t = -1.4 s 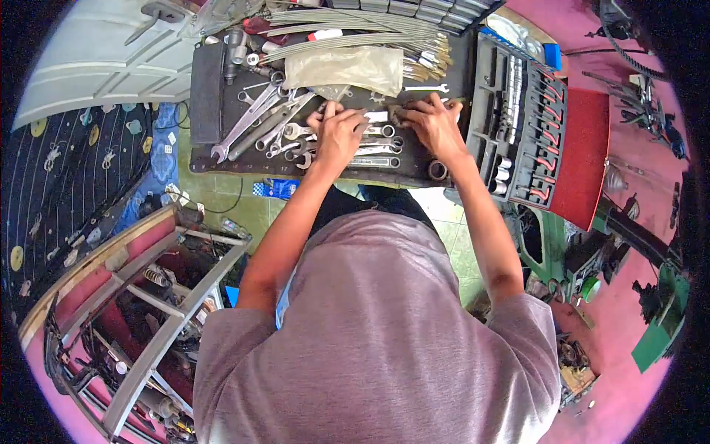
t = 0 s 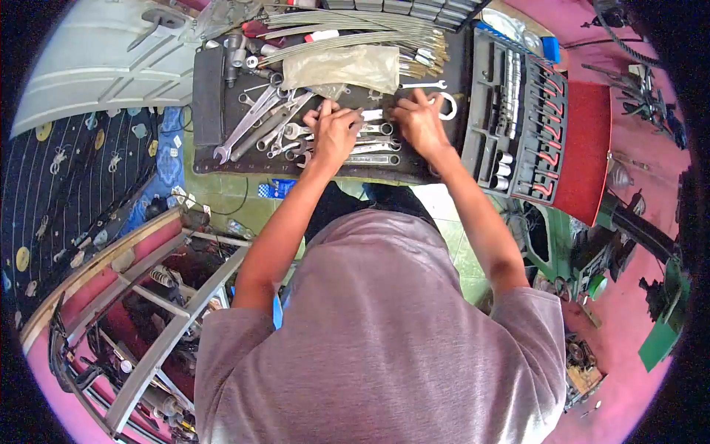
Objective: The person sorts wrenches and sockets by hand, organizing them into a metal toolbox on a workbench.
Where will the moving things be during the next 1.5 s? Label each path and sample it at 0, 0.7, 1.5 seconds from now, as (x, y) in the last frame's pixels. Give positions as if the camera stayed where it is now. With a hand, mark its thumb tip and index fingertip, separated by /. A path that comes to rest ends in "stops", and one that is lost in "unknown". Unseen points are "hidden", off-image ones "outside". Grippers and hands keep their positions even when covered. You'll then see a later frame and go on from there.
large silver combination wrench: (377, 114) (390, 112) (392, 112)
small dark scrubbing pad: (392, 114) (432, 108) (431, 107)
right hand: (404, 123)/(391, 115) (444, 123)/(435, 108) (440, 122)/(435, 109)

